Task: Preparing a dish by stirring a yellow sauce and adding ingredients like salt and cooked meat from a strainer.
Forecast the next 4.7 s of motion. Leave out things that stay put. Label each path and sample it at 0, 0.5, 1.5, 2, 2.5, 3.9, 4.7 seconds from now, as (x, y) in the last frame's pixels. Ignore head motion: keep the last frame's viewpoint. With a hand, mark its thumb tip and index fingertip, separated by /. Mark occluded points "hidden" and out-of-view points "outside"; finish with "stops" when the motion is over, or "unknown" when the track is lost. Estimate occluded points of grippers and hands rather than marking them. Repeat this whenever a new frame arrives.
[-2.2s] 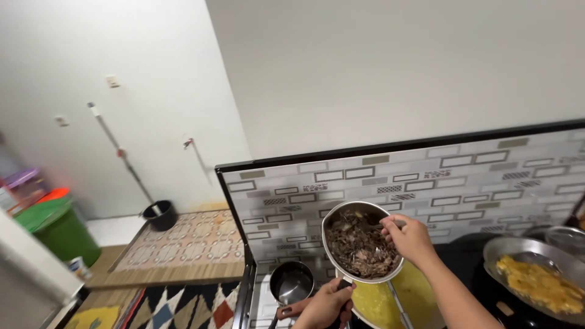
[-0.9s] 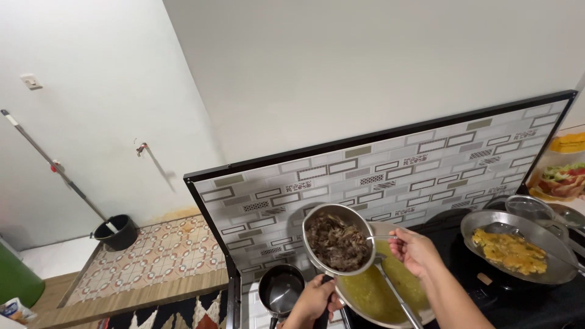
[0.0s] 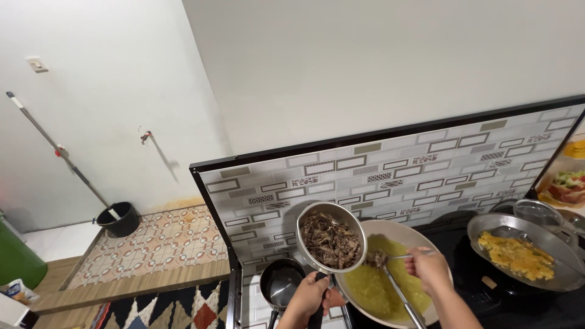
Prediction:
steel saucepan with black handle: (331, 238) (343, 244) (346, 244) (340, 242) (328, 239) (341, 235) (351, 240)
metal fork: (400, 257) (378, 238) (375, 249) (377, 252) (404, 243) (387, 254) (380, 241)
left hand: (328, 277)/(329, 280) (340, 285)/(340, 287) (342, 285)/(343, 286) (337, 284)/(338, 286) (327, 278)/(327, 279) (339, 273)/(339, 279) (345, 280)/(346, 281)
right hand: (411, 248)/(408, 252) (382, 235)/(383, 236) (377, 240)/(373, 244) (391, 243)/(386, 248) (424, 233)/(420, 238) (402, 244)/(399, 249) (397, 231)/(392, 235)

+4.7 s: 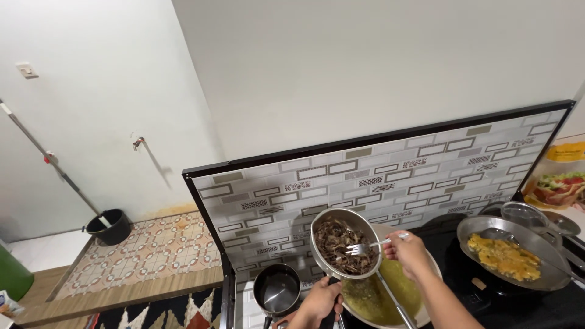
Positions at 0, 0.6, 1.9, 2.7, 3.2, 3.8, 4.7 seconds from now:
steel saucepan with black handle: (346, 244) (351, 248) (349, 252) (340, 247) (338, 249) (332, 240) (344, 240)
metal fork: (375, 244) (371, 239) (367, 239) (381, 249) (371, 230) (368, 260) (368, 260)
long metal spatula: (397, 303) (397, 303) (397, 303) (397, 303) (397, 303) (398, 296) (446, 287)
right hand: (391, 235)/(386, 238) (385, 234)/(378, 236) (388, 236)/(381, 237) (386, 241)/(385, 246) (375, 230)/(375, 227) (396, 300)/(401, 272) (401, 286)/(391, 251)

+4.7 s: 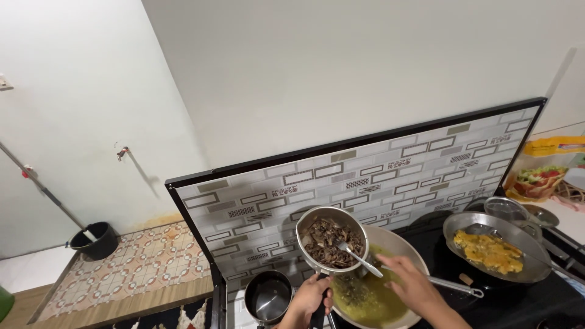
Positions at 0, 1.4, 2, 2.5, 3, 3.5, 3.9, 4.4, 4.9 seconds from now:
steel saucepan with black handle: (332, 240) (349, 252) (346, 252) (335, 248) (336, 249) (327, 248) (326, 249) (330, 251) (335, 250)
metal fork: (360, 260) (358, 228) (375, 247) (372, 250) (355, 241) (357, 252) (371, 251) (347, 251) (367, 253)
left hand: (329, 279)/(331, 279) (341, 292)/(342, 289) (337, 291)/(336, 287) (331, 286)/(332, 284) (330, 288)/(331, 285) (324, 285)/(326, 286) (324, 287)/(326, 286) (328, 290)/(330, 287) (331, 291)/(331, 288)
right hand: (388, 284)/(378, 250) (366, 223)/(366, 221) (389, 246)/(384, 245) (392, 246)/(382, 248) (371, 236)/(361, 236) (369, 248)/(362, 249) (384, 246)/(374, 245) (357, 247)/(353, 248) (379, 249)/(369, 247)

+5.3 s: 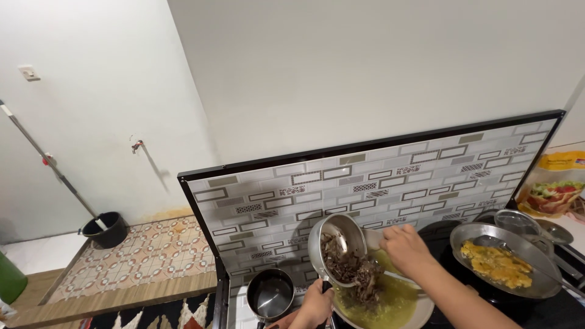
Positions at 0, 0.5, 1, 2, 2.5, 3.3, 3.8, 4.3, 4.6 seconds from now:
steel saucepan with black handle: (338, 250) (335, 248) (340, 248) (343, 243) (342, 240) (352, 241) (346, 241) stops
metal fork: (377, 251) (364, 258) (369, 241) (374, 268) (384, 264) (353, 239) (369, 235) (368, 254) (367, 256)
right hand: (392, 249)/(383, 249) (383, 257)/(372, 256) (389, 244)/(382, 239) (382, 267)/(380, 265) (404, 260)/(393, 260) (363, 240)/(358, 240) (394, 236)/(379, 233) (379, 252)/(378, 250) (375, 256)/(374, 255)

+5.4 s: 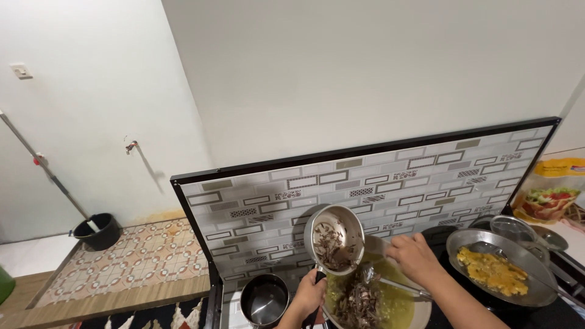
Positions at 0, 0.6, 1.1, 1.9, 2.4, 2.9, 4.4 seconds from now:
steel saucepan with black handle: (335, 240) (341, 239) (353, 245) (356, 244) (352, 241) (350, 241) (356, 236)
metal fork: (378, 260) (362, 238) (350, 235) (377, 234) (372, 243) (375, 246) (377, 254)
left hand: (326, 279)/(328, 277) (330, 281)/(332, 280) (334, 289)/(340, 284) (336, 287)/(343, 277) (333, 285)/(338, 277) (333, 284)/(335, 281) (340, 278)/(343, 273)
right hand: (398, 258)/(388, 258) (378, 243)/(377, 245) (363, 236)/(356, 231) (390, 249)/(377, 244) (388, 253)/(380, 244) (390, 258)/(382, 249) (395, 268)/(388, 256)

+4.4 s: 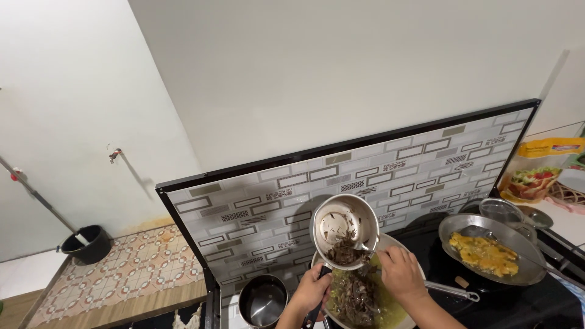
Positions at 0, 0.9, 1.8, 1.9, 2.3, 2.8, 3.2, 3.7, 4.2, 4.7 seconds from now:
metal fork: (367, 249) (371, 239) (369, 262) (375, 265) (383, 260) (374, 250) (365, 264) (388, 271) (390, 241) (398, 253)
right hand: (386, 261)/(378, 250) (397, 243)/(389, 239) (384, 264)/(381, 263) (387, 264)/(385, 263) (408, 263)/(396, 259) (394, 251)/(384, 244) (378, 265)/(375, 264) (404, 275)/(397, 276) (411, 241)/(405, 241) (414, 257)/(413, 254)

